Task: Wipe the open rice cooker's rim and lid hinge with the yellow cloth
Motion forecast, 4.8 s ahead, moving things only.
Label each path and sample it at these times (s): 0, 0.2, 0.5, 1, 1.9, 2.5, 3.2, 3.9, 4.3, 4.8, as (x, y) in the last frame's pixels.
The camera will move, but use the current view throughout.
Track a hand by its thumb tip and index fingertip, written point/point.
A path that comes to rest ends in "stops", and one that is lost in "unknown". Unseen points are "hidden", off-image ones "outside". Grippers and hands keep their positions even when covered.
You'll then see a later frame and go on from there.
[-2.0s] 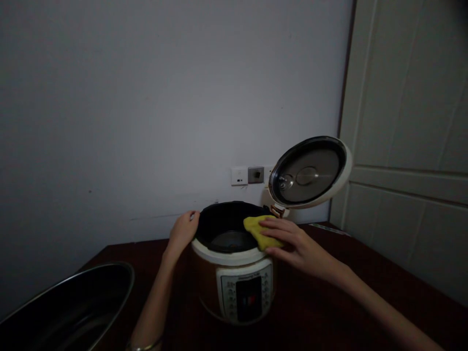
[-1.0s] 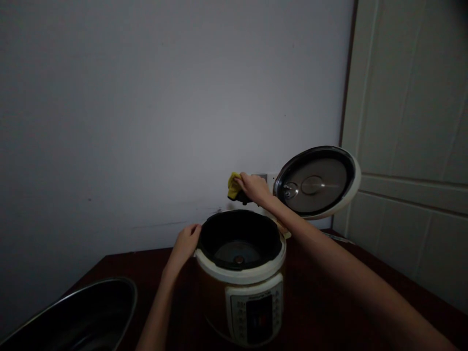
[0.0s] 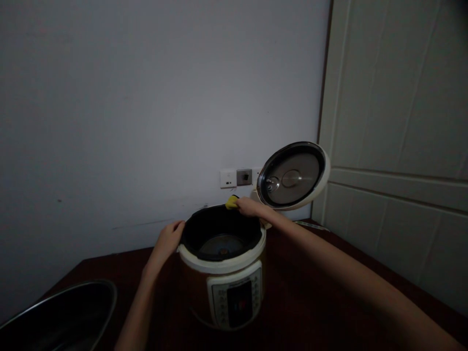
yellow cloth: (233, 203) (236, 203) (242, 203) (247, 229) (205, 202) (181, 220) (195, 255) (247, 210) (219, 196) (236, 205)
left hand: (185, 223)/(190, 225) (186, 222)/(189, 226) (186, 222)/(190, 227) (186, 222)/(189, 230) (175, 221)/(183, 222) (172, 216)/(181, 219) (179, 222)/(183, 226) stops
right hand: (239, 209)/(237, 209) (245, 210)/(241, 211) (251, 212)/(245, 211) (257, 241)/(250, 241) (202, 206)/(207, 204) (185, 226)/(181, 228) (204, 259)/(203, 264) (249, 204)/(242, 208) (227, 200)/(221, 198) (245, 209)/(241, 209)

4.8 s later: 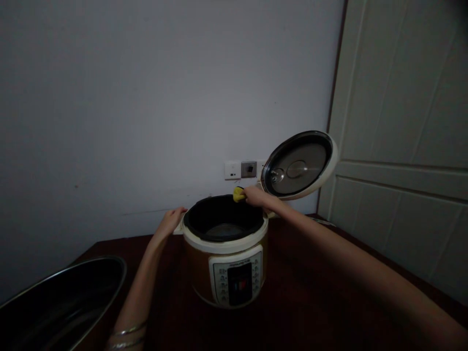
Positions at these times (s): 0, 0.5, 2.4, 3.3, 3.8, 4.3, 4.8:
yellow cloth: (239, 195) (249, 212) (186, 221) (269, 201) (244, 191) (251, 195) (252, 202)
left hand: (184, 208)/(189, 212) (185, 208)/(189, 212) (172, 199)/(185, 206) (181, 207)/(187, 212) stops
right hand: (248, 199)/(244, 199) (256, 222)/(250, 222) (192, 226)/(188, 230) (272, 194)/(263, 197) (248, 191)/(248, 191) (259, 202)/(255, 201) unknown

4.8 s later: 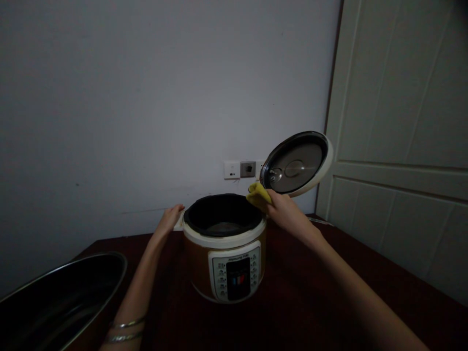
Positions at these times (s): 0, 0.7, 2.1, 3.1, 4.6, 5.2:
yellow cloth: (251, 199) (254, 213) (264, 194) (272, 202) (267, 197) (268, 198)
left hand: (182, 205)/(187, 210) (236, 204)/(229, 180) (262, 200)/(263, 199) (268, 207)/(270, 207) (264, 203)/(267, 201) (266, 205)/(267, 201)

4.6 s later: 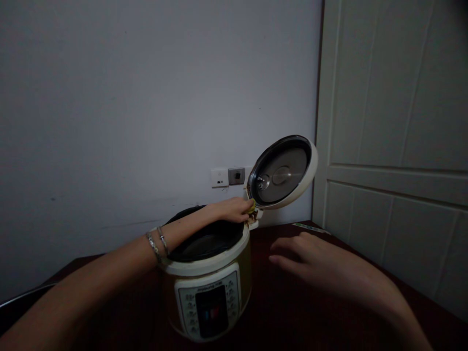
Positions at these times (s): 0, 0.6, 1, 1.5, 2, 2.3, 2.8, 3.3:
yellow cloth: (252, 209) (253, 210) (253, 208) (259, 215) (257, 216) (250, 215) (226, 279) (206, 244)
left hand: (248, 216)/(251, 213) (250, 218)/(252, 214) (251, 219)/(254, 216) (254, 227)/(260, 225) (245, 208)/(253, 211) (232, 208)/(240, 206) (204, 259)/(221, 255) (171, 240)/(188, 230)
right hand: (271, 258)/(274, 267) (274, 255)/(277, 262) (272, 252)/(276, 261) (273, 250)/(276, 259) (263, 228)/(265, 186) (254, 225)/(251, 211) (252, 278)/(245, 271) (211, 240)/(211, 224)

